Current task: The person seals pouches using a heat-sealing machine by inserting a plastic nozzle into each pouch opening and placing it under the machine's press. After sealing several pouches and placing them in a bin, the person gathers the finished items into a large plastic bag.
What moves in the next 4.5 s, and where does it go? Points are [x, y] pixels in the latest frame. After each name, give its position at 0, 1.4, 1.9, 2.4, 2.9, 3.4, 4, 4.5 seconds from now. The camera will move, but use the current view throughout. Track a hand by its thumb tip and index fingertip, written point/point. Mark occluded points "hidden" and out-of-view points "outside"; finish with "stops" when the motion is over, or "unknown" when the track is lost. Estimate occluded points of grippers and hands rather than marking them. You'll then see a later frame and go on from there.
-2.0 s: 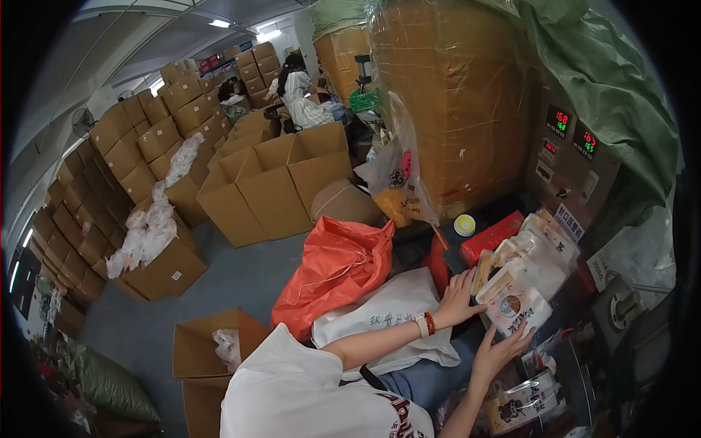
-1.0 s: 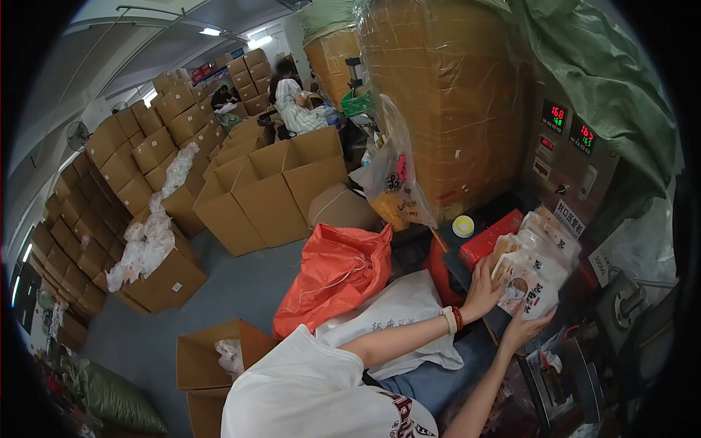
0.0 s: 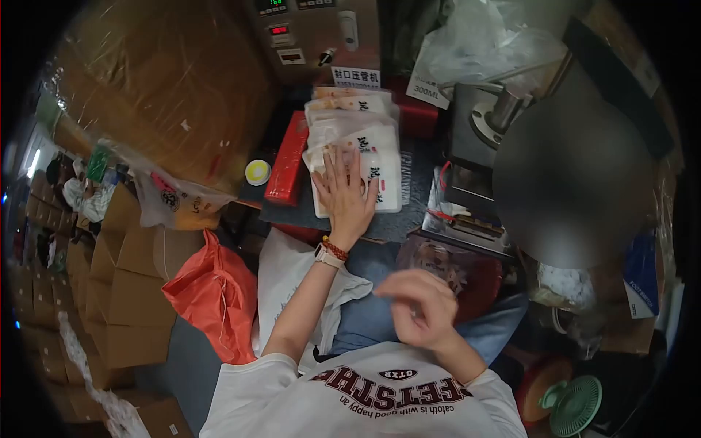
stack of printed pouches: [357, 182] [367, 195] stops
printed pouch: hidden [440, 282] [481, 287] [494, 282] [496, 265] [496, 265] hidden hidden
printed pouch: hidden hidden hidden hidden [368, 198] [427, 261] [473, 269] [470, 258]
white plastic nozzle: hidden [521, 300] [497, 301] [484, 231] hidden hidden hidden hidden
white plastic nozzle: hidden hidden hidden hidden hidden [470, 277] [485, 224] hidden
left hand: [374, 182]/[355, 151] [403, 285]/[423, 270] [436, 295]/[459, 283] [474, 255]/[474, 262] [422, 235]/[403, 196] [413, 278]/[435, 264] [474, 242]/[476, 246] [379, 239]/[382, 212]
right hand: [392, 293]/[393, 272] [518, 304]/[528, 286] [491, 312]/[500, 298] [548, 269]/[561, 251] [547, 259]/[550, 245] [474, 289]/[474, 271] [554, 257]/[563, 243] [551, 255]/[556, 248]

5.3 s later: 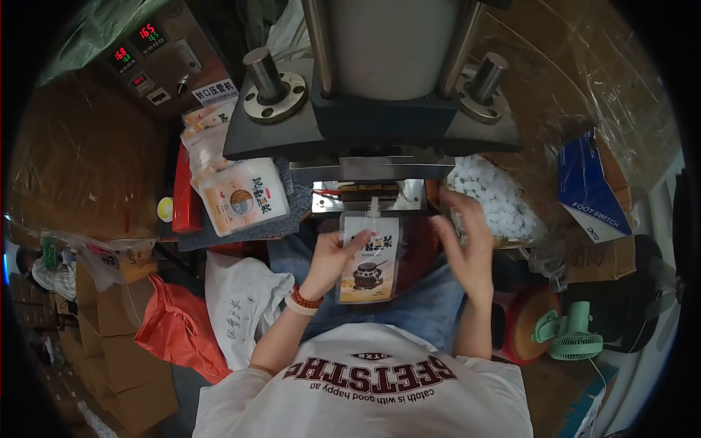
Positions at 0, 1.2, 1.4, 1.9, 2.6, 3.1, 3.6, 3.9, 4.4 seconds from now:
printed pouch: hidden [336, 262] [362, 260] [368, 230] [364, 223] hidden hidden hidden hidden
printed pouch: hidden hidden hidden [242, 200] [316, 250] [365, 229] [363, 228] [363, 228] hidden
printed pouch: hidden hidden hidden hidden hidden [245, 200] [266, 221] [295, 243] [367, 245]
white plastic nozzle: hidden [360, 253] [375, 217] [373, 211] [369, 199] hidden hidden hidden hidden
white plastic nozzle: hidden hidden hidden hidden [347, 254] [367, 184] hidden hidden hidden
white plastic nozzle: hidden hidden hidden hidden hidden hidden [455, 207] [339, 247] [370, 191]
left hand: [367, 237]/[369, 239] [324, 274]/[337, 256] [360, 252]/[362, 248] [346, 209]/[333, 197] [324, 265]/[334, 249] [365, 204]/[370, 205] [270, 243]/[270, 219] [292, 263]/[308, 241] [366, 222]/[371, 226]
right hand: [435, 223]/[444, 194] [371, 272]/[359, 250] [403, 236]/[403, 208] [458, 200]/[465, 182] [350, 267]/[351, 252] [468, 191]/[471, 181] [448, 211]/[454, 200] [361, 260]/[349, 243] [453, 210]/[460, 186]

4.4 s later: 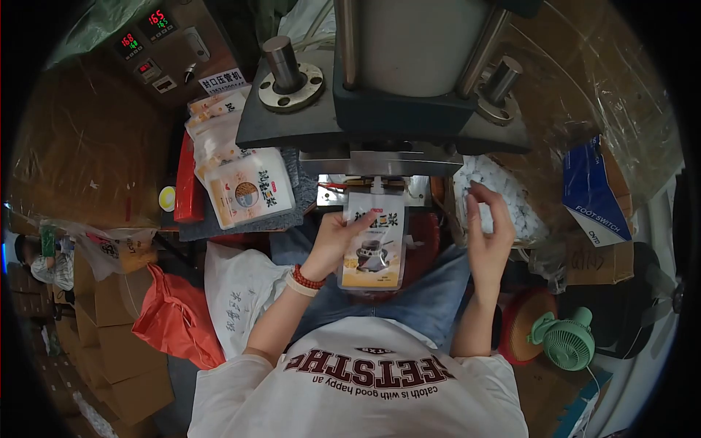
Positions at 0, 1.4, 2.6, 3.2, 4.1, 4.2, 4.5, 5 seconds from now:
printed pouch: hidden [330, 241] [302, 285] [294, 286] [276, 281] [280, 284] [283, 277] [368, 265]
white plastic nozzle: hidden [383, 247] [297, 269] [298, 277] [279, 267] [283, 270] [284, 258] [378, 213]
left hand: [371, 216]/[376, 221] [324, 258]/[343, 238] [293, 291]/[293, 283] [294, 291]/[295, 290] [270, 287]/[273, 278] [274, 289]/[277, 280] [281, 280]/[285, 276] [363, 248]/[367, 253]
right hand: [460, 208]/[467, 185] [388, 257]/[393, 247] [367, 248]/[369, 237] [353, 262]/[352, 256] [369, 279]/[367, 274] [365, 279]/[363, 273] [339, 260]/[338, 255] [393, 281]/[397, 271]

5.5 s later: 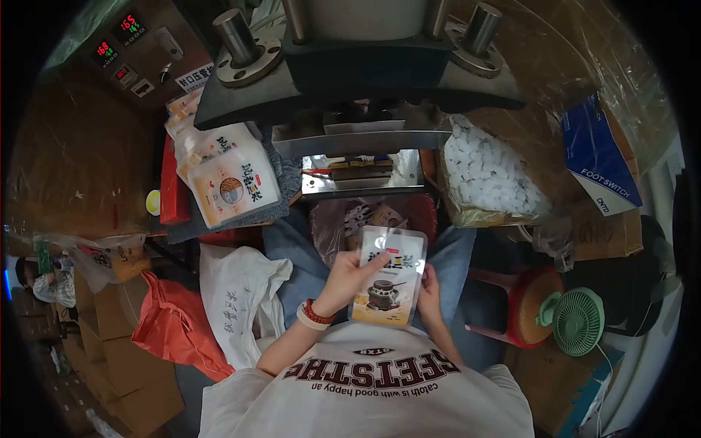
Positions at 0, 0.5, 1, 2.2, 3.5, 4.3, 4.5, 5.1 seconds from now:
printed pouch: [388, 276] [363, 211] [333, 239] [363, 214] hidden hidden hidden hidden
printed pouch: hidden hidden hidden [232, 185] [363, 213] [359, 206] hidden hidden
printed pouch: hidden hidden hidden hidden [233, 187] [291, 227] [302, 232] [364, 214]
white plastic nozzle: [383, 213] [402, 232] [423, 253] hidden hidden hidden hidden hidden
white plastic nozzle: hidden hidden hidden hidden hidden [381, 230] [373, 237] [361, 161]
left hand: [382, 257]/[387, 261] [346, 177]/[353, 181] [324, 247]/[322, 251] [349, 184]/[348, 183] [356, 180]/[363, 184] [293, 247]/[308, 224] [299, 254]/[317, 230] [358, 189]/[364, 190]
right hand: [413, 270]/[413, 263] [406, 255]/[399, 246] [419, 264]/[419, 243] [456, 185]/[456, 172] [461, 176]/[462, 159] [386, 237]/[383, 212] [384, 252]/[382, 228] [466, 176]/[471, 160]

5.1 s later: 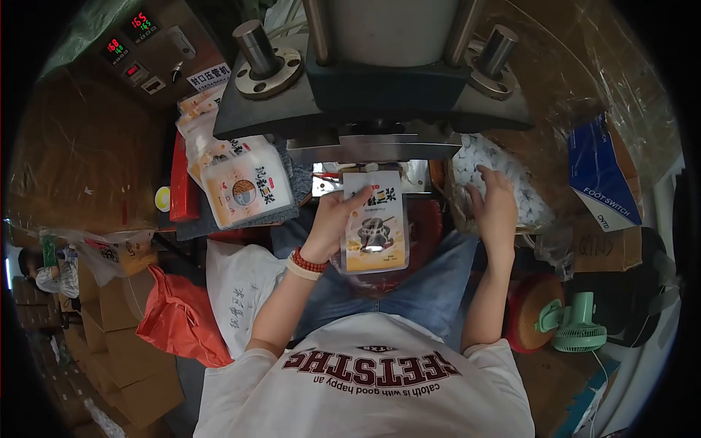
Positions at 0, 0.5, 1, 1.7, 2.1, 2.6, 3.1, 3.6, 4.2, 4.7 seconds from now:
printed pouch: [248, 188] [261, 198] [317, 241] [372, 220] [372, 220] hidden hidden hidden hidden hidden
printed pouch: hidden hidden hidden [245, 191] [263, 224] [346, 265] [375, 221] [373, 220] hidden hidden
printed pouch: hidden hidden hidden hidden hidden hidden [248, 193] [263, 216] [372, 250] [374, 218]
white plastic nozzle: [371, 168] [372, 174] [373, 183] hidden hidden hidden hidden hidden hidden hidden
white plastic nozzle: hidden [471, 170] [362, 248] hidden hidden hidden hidden hidden hidden hidden
white plastic nozzle: hidden hidden hidden hidden [480, 191] [375, 260] hidden hidden hidden hidden
left hand: [368, 194]/[374, 196] [287, 226]/[267, 194] [308, 262]/[329, 238] [360, 192]/[359, 191] [274, 243]/[276, 216] [348, 262]/[358, 247] [370, 191]/[375, 190] [270, 236]/[277, 210] [370, 238]/[374, 229] [348, 196]/[342, 189]
right hand: [473, 186]/[478, 171] [470, 181]/[474, 168] [382, 258]/[373, 240] [467, 191]/[467, 173] [471, 188]/[472, 166] [380, 269]/[384, 248] [465, 196]/[469, 193] [471, 188]/[474, 176] [412, 220]/[420, 194] [467, 190]/[466, 173]

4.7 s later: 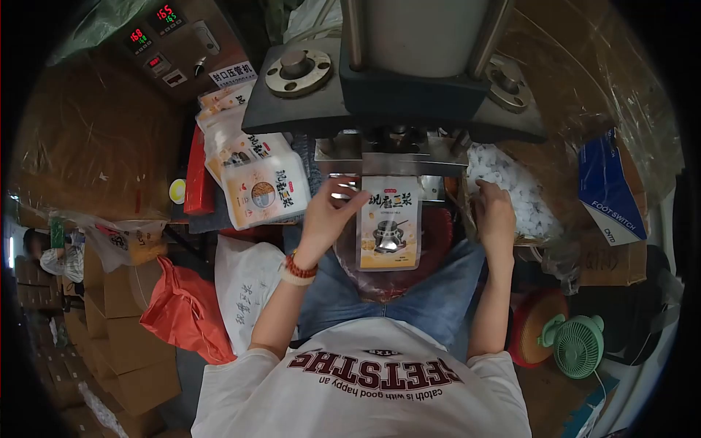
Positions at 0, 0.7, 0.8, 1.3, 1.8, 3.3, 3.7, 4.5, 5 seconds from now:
printed pouch: [389, 222] [366, 238] hidden hidden hidden hidden hidden hidden hidden
printed pouch: [265, 191] [288, 233] [307, 239] [338, 232] [387, 237] hidden hidden hidden hidden
printed pouch: hidden hidden hidden hidden [269, 192] [387, 232] [388, 221] hidden hidden
printed pouch: hidden hidden hidden hidden hidden [265, 195] [265, 195] [280, 194] [281, 198]
white plastic nozzle: hidden [480, 194] [420, 227] [394, 238] [390, 180] hidden hidden hidden hidden
left hand: [364, 200]/[358, 193] [298, 243]/[305, 224] [314, 251]/[324, 231] [330, 252]/[344, 232] [380, 217]/[386, 225] [382, 200]/[387, 207] [342, 205]/[322, 183] [292, 216]/[294, 192] [298, 219]/[300, 196]
right hand: [479, 200]/[479, 184] [483, 206]/[490, 190] [439, 235]/[441, 220] [414, 258]/[407, 240] [473, 205]/[484, 185] [477, 198]/[487, 181] [481, 199]/[481, 182] [367, 403]/[340, 408] [376, 337]/[361, 316]

